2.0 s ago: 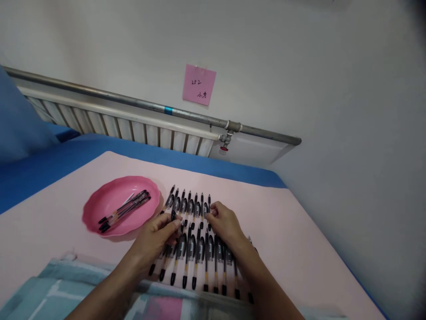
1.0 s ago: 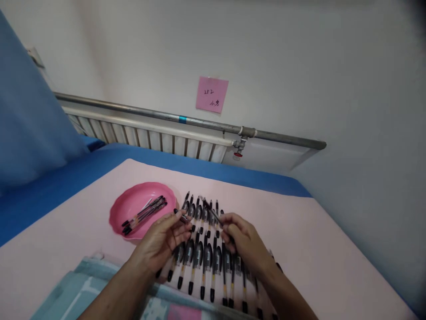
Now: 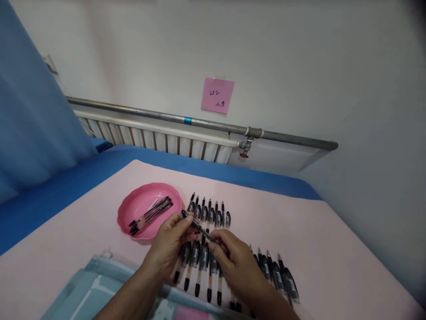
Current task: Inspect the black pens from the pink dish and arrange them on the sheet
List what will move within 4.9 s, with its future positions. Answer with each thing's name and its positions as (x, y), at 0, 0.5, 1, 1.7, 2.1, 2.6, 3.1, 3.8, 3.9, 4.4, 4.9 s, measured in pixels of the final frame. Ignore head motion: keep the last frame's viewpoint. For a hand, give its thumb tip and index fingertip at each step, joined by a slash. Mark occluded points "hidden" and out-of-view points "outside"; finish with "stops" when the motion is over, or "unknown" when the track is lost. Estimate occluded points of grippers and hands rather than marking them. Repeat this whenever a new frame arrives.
black gel pen: (207, 236) (206, 238) (173, 208) (156, 212) (154, 214) (156, 212) hidden hidden hidden hidden hidden
black gel pen: (223, 214) (223, 214) (223, 214) (223, 214) (223, 214) (223, 214) (223, 214) (229, 219) (233, 218) (201, 237) (197, 240)
clear pen cap with black clip: (188, 219) (194, 224) (161, 193) (167, 204) hidden hidden hidden hidden hidden hidden hidden
clear pen cap with black clip: (228, 219) (228, 219) (228, 219) (229, 219) (229, 219) (232, 220) (200, 228) (199, 233) (199, 232) (177, 210) (175, 210)
left hand: (194, 216)/(194, 215) (200, 221)/(199, 224) (176, 205)/(179, 205) (156, 215)/(154, 218) (150, 218)/(148, 219) (154, 217)/(150, 219) (203, 225)/(204, 229) (204, 227)/(199, 234) (201, 226)/(198, 231) (174, 207)/(176, 208) (172, 205)/(175, 204)
right hand: (213, 241)/(209, 245) (210, 246)/(206, 251) (210, 240)/(204, 228) (233, 221)/(228, 218) (231, 223)/(226, 219) (235, 225)/(230, 220) (211, 233)/(208, 234) (232, 224)/(229, 221) (234, 223)/(231, 220) (217, 252)/(205, 244) (212, 255)/(202, 248)

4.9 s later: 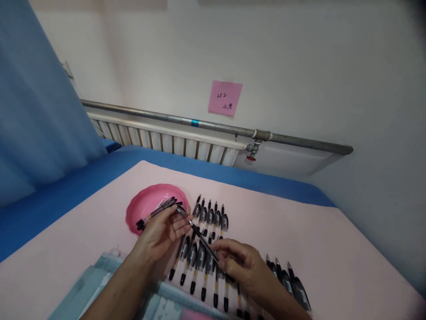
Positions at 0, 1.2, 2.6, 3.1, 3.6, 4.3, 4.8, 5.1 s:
black gel pen: (206, 244) (211, 244) (165, 214) (165, 211) hidden hidden hidden hidden
clear pen cap with black clip: (182, 212) (196, 223) (176, 207) (176, 206) hidden hidden hidden hidden
clear pen cap with black clip: (226, 222) (226, 222) (226, 222) (226, 222) (226, 222) (226, 220) (219, 214) (198, 217)
left hand: (180, 207)/(182, 206) (204, 221)/(204, 227) (153, 208)/(153, 212) (159, 206)/(156, 204) (198, 224)/(202, 218) (203, 227)/(208, 226) (205, 223)/(207, 219) (202, 219)/(203, 219)

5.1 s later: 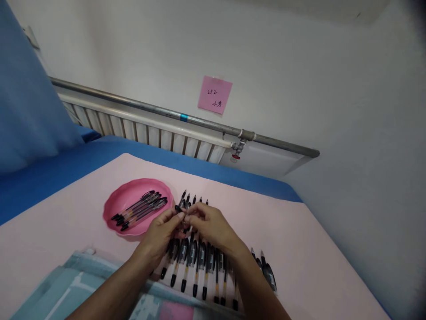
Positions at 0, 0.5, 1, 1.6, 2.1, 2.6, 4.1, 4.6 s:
black gel pen: (207, 215) (207, 214) (174, 215) (175, 216) (175, 218) (141, 194) hidden hidden
clear pen cap with black clip: (182, 212) (180, 216) (153, 195) (160, 201) (165, 208) (133, 176) hidden hidden
clear pen cap with black clip: (202, 213) (202, 213) (202, 213) (202, 213) (202, 213) hidden (209, 210) (173, 215)
left hand: (186, 213)/(187, 213) (183, 213)/(183, 213) (150, 193)/(154, 190) (160, 195)/(159, 196) (166, 200)/(164, 203) (143, 187)/(145, 184) (166, 207)/(169, 204) (179, 208)/(178, 212)
right hand: (192, 219)/(189, 217) (210, 217)/(209, 209) (192, 229)/(177, 227) (182, 220)/(174, 223) (173, 220)/(167, 217) (188, 206)/(184, 207) (210, 213)/(207, 209) (190, 212)/(187, 210)

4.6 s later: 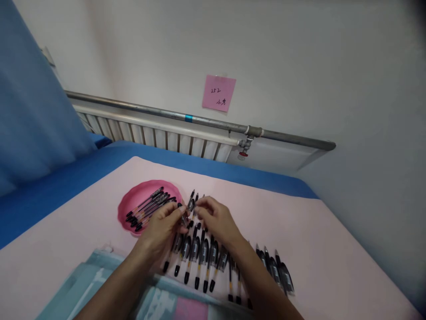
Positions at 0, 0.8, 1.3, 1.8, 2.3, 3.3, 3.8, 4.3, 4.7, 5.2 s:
black gel pen: (208, 202) (211, 201) (180, 211) (179, 212) (180, 214) (153, 205) (154, 205) hidden hidden hidden
clear pen cap with black clip: (183, 214) (172, 204) (161, 196) (166, 201) (172, 202) (164, 197) (164, 197) hidden hidden hidden
clear pen cap with black clip: (204, 209) (204, 209) (204, 209) (204, 209) (204, 209) (206, 210) (207, 209) (187, 205) (179, 210) (168, 201)
left hand: (189, 207)/(188, 212) (171, 201)/(174, 197) (156, 193)/(158, 190) (167, 193)/(166, 194) (176, 197)/(174, 202) (153, 202)/(156, 201) (154, 202)/(158, 198) (189, 207)/(190, 209) (183, 203)/(181, 213) (166, 197)/(168, 196)
right hand: (199, 211)/(197, 210) (215, 207)/(210, 203) (196, 215)/(188, 220) (185, 216)/(180, 221) (185, 218)/(178, 215) (208, 208)/(205, 208) (209, 212)/(206, 209) (191, 213)/(191, 209) (204, 213)/(202, 210) (202, 210)/(197, 208)

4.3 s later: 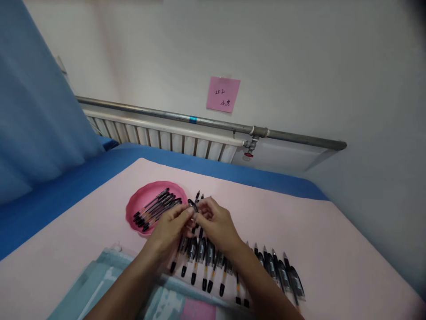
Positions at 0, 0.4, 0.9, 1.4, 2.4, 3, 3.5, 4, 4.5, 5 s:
black gel pen: (207, 210) (208, 212) (202, 202) (179, 212) (182, 214) (144, 192) (159, 205) hidden hidden hidden
clear pen cap with black clip: (193, 206) (185, 211) (174, 202) (164, 196) (178, 205) (153, 177) (171, 198) hidden hidden hidden
clear pen cap with black clip: (203, 209) (203, 209) (203, 209) (203, 209) (203, 209) (202, 209) (205, 208) (211, 208) (190, 208) (183, 209)
left hand: (195, 208)/(197, 210) (190, 204)/(187, 214) (173, 198)/(174, 196) (160, 193)/(164, 191) (179, 197)/(179, 202) (155, 188)/(156, 185) (158, 200)/(159, 199) (183, 209)/(186, 206) (192, 208)/(191, 208) (186, 202)/(183, 209)
right hand: (197, 214)/(197, 210) (210, 214)/(208, 211) (207, 211)/(202, 209) (194, 220)/(189, 224) (189, 220)/(183, 218) (204, 206)/(201, 207) (206, 210)/(202, 209) (213, 213)/(210, 209) (192, 214)/(191, 214) (200, 213)/(199, 216)

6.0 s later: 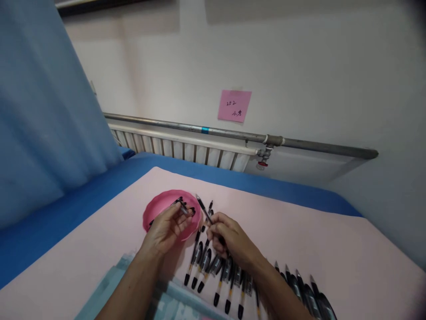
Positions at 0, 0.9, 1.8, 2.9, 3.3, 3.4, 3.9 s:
black gel pen: (208, 218) (196, 224) (196, 224) (278, 239) (268, 281) (260, 278) (248, 264)
left hand: (180, 205)/(184, 203) (174, 202)/(177, 200) (174, 201)/(178, 200) (237, 212)/(236, 210) (234, 227)/(240, 227) (232, 228)/(237, 228) (230, 224)/(227, 227)
right hand: (214, 229)/(211, 227) (209, 234)/(207, 238) (209, 235)/(206, 240) (263, 240)/(258, 239) (255, 263)/(245, 261) (250, 262)/(243, 263) (239, 259)/(237, 259)

